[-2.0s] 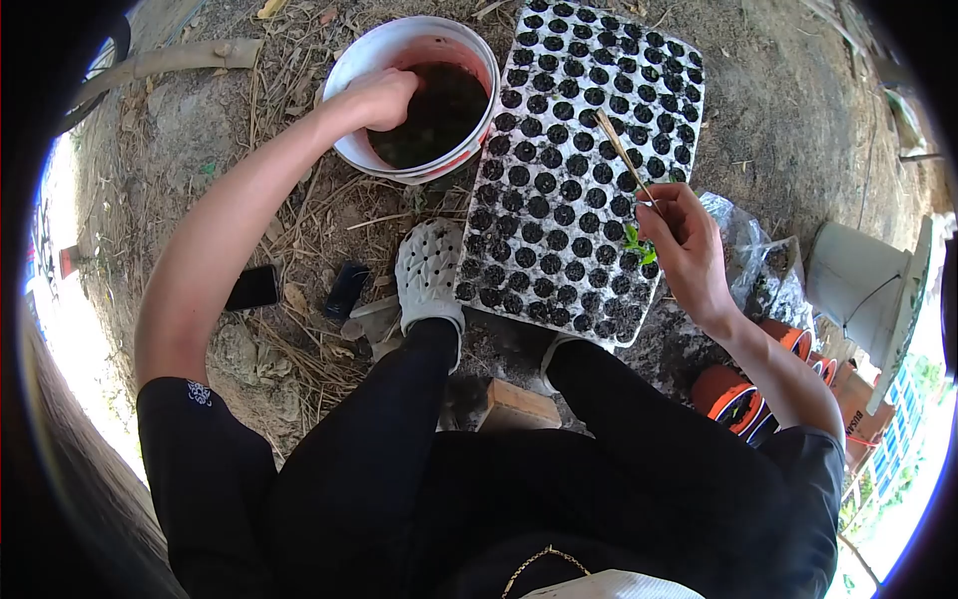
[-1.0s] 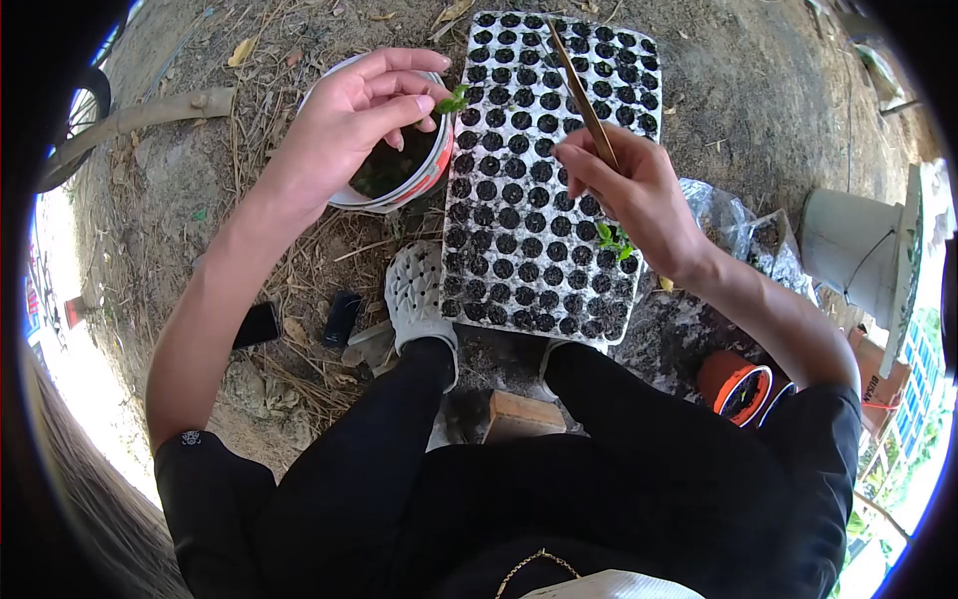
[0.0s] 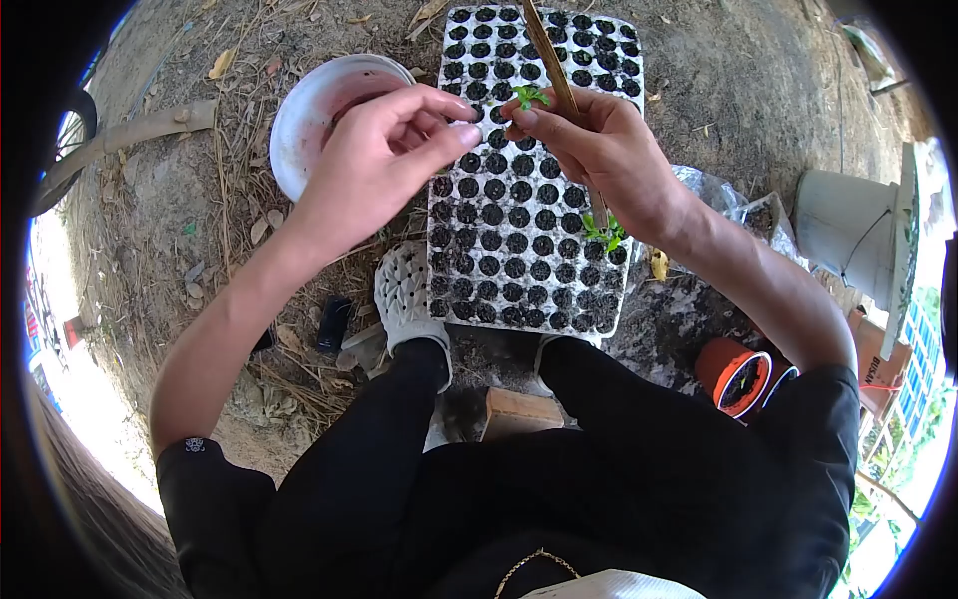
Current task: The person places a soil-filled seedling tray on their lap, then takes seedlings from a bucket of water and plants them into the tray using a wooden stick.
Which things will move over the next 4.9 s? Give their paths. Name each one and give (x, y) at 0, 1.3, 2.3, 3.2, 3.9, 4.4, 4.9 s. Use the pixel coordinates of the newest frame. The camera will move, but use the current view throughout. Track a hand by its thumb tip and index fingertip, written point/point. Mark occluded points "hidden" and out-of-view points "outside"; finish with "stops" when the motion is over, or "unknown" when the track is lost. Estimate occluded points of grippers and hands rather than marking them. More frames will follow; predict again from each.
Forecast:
flat wooden stick: (563, 93) hidden (394, 113) (552, 70) (564, 62) (584, 111) (601, 153)
leafy green seedling: (528, 97) (274, 44) (257, 49) (328, 44) (476, 95) (544, 141) (612, 182)
small green seedling: hidden (287, 127) (295, 132) (424, 135) hidden hidden hidden
small green seedling: hidden hidden hidden (430, 73) hidden hidden (488, 167)
left hand: (467, 133)/(465, 117) (278, 81)/(286, 80) (278, 74)/(295, 74) (360, 72)/(384, 73) (496, 142)/(488, 130) (532, 173)/(521, 162) (528, 177)/(512, 169)
right hand: (521, 113)/(506, 120) (384, 151)/(380, 143) (405, 104)/(399, 108) (509, 40)/(463, 24) (508, 119)/(502, 96) (553, 161)/(554, 131) (622, 190)/(624, 181)

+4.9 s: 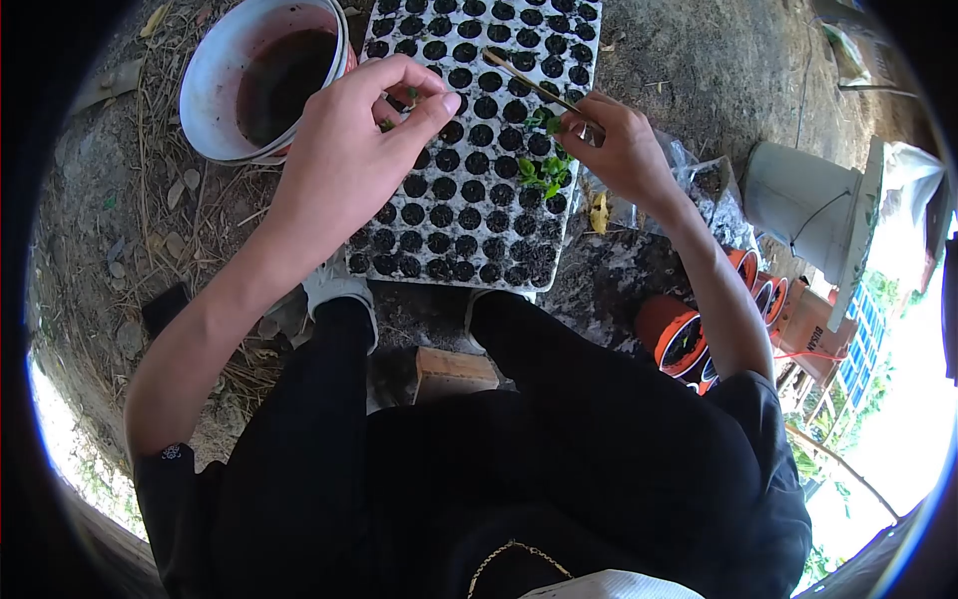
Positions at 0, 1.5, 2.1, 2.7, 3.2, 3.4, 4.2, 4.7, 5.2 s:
flat wooden stick: (545, 93) (510, 126) (525, 107) (527, 107) (559, 83) (548, 88) (574, 76) (577, 98) (628, 127)
leafy green seedling: (555, 124) hidden hidden hidden hidden hidden hidden hidden (582, 115)
small green seedling: hidden hidden hidden (437, 147) (472, 175) (469, 177) (487, 157) (504, 193) (518, 223)
small green seedling: (412, 96) (407, 84) (405, 85) (434, 101) (498, 127) (501, 126) (515, 99) (529, 123) (578, 142)
left hand: (457, 106)/(440, 99) (444, 93)/(433, 89) (444, 93)/(431, 88) (456, 109)/(451, 90) (458, 142)/(480, 95) (458, 144)/(484, 94) (500, 116)/(505, 117) (521, 144)/(519, 144) (570, 152)/(563, 151)
right hand: (565, 133)/(568, 124) (536, 160)/(551, 142) (548, 142)/(555, 139) (538, 154)/(556, 136) (534, 120)/(535, 109) (521, 140)/(524, 116) (528, 121)/(528, 101) (539, 141)/(537, 119) (588, 159)/(586, 143)

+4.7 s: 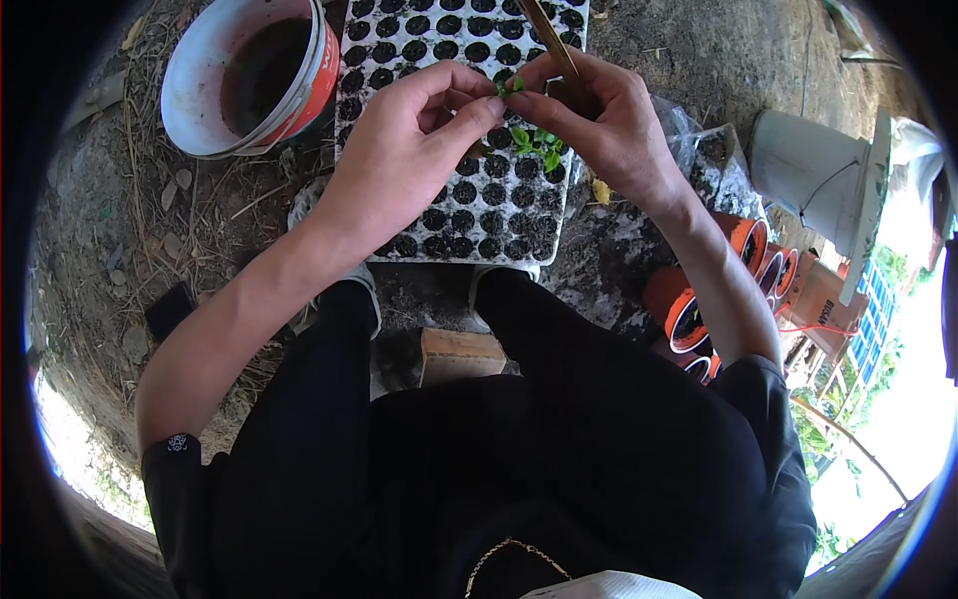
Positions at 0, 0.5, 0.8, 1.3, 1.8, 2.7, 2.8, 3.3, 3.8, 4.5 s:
flat wooden stick: (560, 57) (620, 87) (620, 125) (534, 132) (517, 157) (514, 161) (514, 162) (517, 160) (567, 127) (587, 115)
small green seedling: (488, 162) (507, 194) (516, 210) (483, 164) (479, 168) (482, 169) (482, 170) (482, 172) (515, 169) (525, 156)
small green seedling: (509, 87) (566, 105) (580, 152) (539, 164) hidden hidden hidden hidden hidden hidden
left hand: (500, 108)/(500, 109) (557, 114)/(550, 115) (536, 167)/(529, 164) (485, 110)/(465, 93) (481, 112)/(462, 95) (482, 116)/(466, 96) (482, 116)/(465, 96) (482, 118)/(465, 98) (475, 137)/(485, 107) (523, 175)/(518, 128)
right hand: (521, 104)/(520, 83) (578, 122)/(576, 106) (580, 165)/(587, 161) (545, 177)/(553, 170) (532, 179)/(540, 172) (529, 177)/(536, 173) (529, 178)/(535, 174) (530, 177)/(536, 169) (542, 166)/(555, 165) (538, 161)/(535, 164)

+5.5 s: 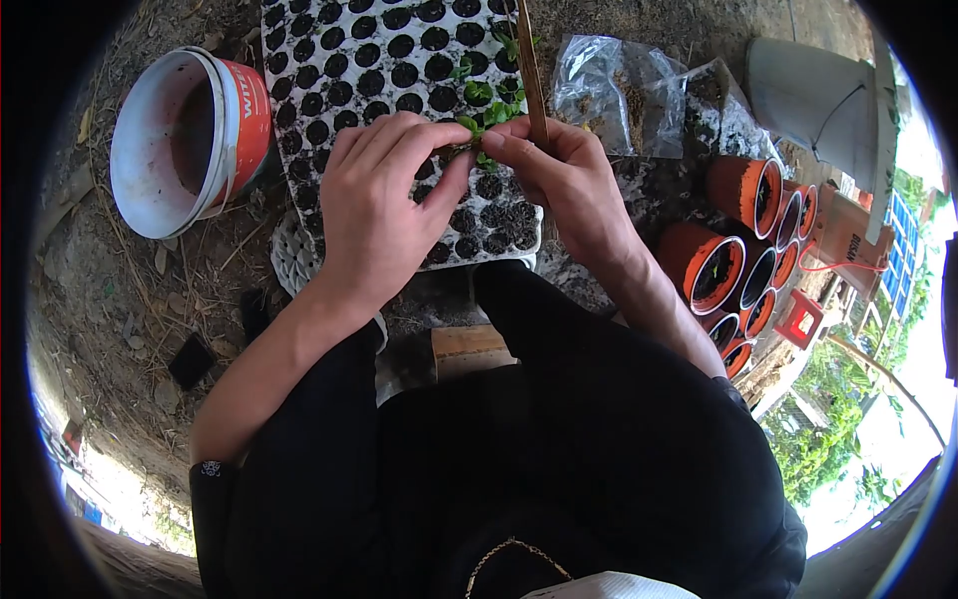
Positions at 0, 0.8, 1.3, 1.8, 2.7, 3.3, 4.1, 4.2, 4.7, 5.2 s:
flat wooden stick: (533, 93) (558, 100) (570, 105) (637, 64) (620, 40) (668, 19) (580, 34) (576, 35) (561, 44) (557, 56)
small green seedling: (473, 130) hidden hidden (420, 77) (432, 71) (420, 64) (427, 60) stops
left hand: (460, 161)/(461, 137) (419, 63)/(417, 54) (440, 65)/(438, 54) (430, 78)/(446, 41) (441, 83)/(465, 30) (425, 83)/(405, 71) (425, 83)/(422, 80) stops
right hand: (490, 140)/(482, 147) (528, 108)/(513, 113) (539, 108)/(526, 108) (617, 59)/(595, 44) (605, 41)/(667, 4) (664, 20)/outside (508, 49)/(508, 34) (503, 51)/(504, 35) (486, 61)/(488, 45) (486, 66)/(486, 49)

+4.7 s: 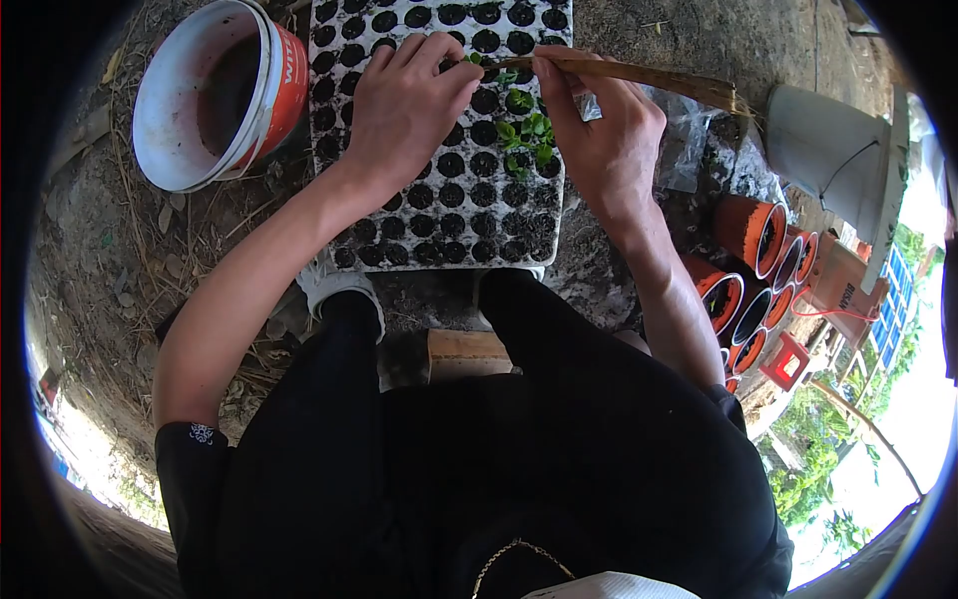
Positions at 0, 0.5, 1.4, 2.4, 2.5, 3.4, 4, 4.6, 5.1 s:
flat wooden stick: (614, 69) (607, 80) (626, 86) (710, 107) (681, 110) (726, 95) (766, 172) (735, 216) (708, 164)
small green seedling: (474, 60) (481, 63) (492, 69) (476, 61) stops
small green seedling: hidden hidden hidden hidden hidden hidden (344, 67) (476, 85) (477, 84)
left hand: (472, 85)/(472, 74) (472, 86)/(471, 73) (479, 78)/(471, 64) (251, 1)/outside (220, 16)/(206, 12) (239, 67)/(238, 62) (331, 81)/(349, 79) (473, 101)/(456, 98) (474, 97)/(458, 101)
right hand: (541, 72)/(545, 57) (539, 77)/(541, 61) (554, 73)/(559, 60) (706, 89)/(709, 68) (650, 86)/(647, 58) (683, 59)/(691, 22) (743, 149)/(751, 122) (710, 197)/(721, 183) (673, 145)/(693, 139)

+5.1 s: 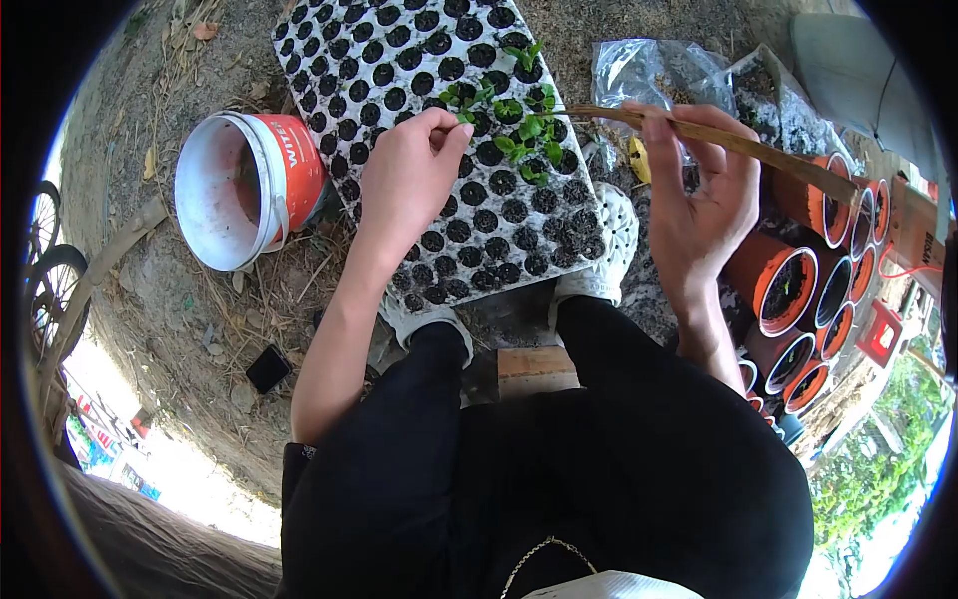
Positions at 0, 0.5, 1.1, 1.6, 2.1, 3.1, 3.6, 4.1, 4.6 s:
flat wooden stick: (704, 133) (613, 116) (589, 146) (580, 161) (576, 166) (738, 114) (697, 139) (707, 131) hidden
left hand: (466, 129)/(457, 135) (471, 134)/(453, 136) (468, 136)/(457, 135) (467, 139)/(452, 128) (458, 138)/(449, 123) (363, 125)/(352, 109) (256, 178)/(261, 163) (274, 189)/(274, 167) (257, 176)/(264, 150)
right hand: (656, 124)/(678, 108) (538, 121)/(546, 105) (515, 134)/(521, 117) (516, 144)/(514, 125) (514, 148)/(513, 127) (713, 104)/(724, 74) (653, 131)/(653, 100) (680, 126)/(680, 96) (695, 48)/(677, 9)

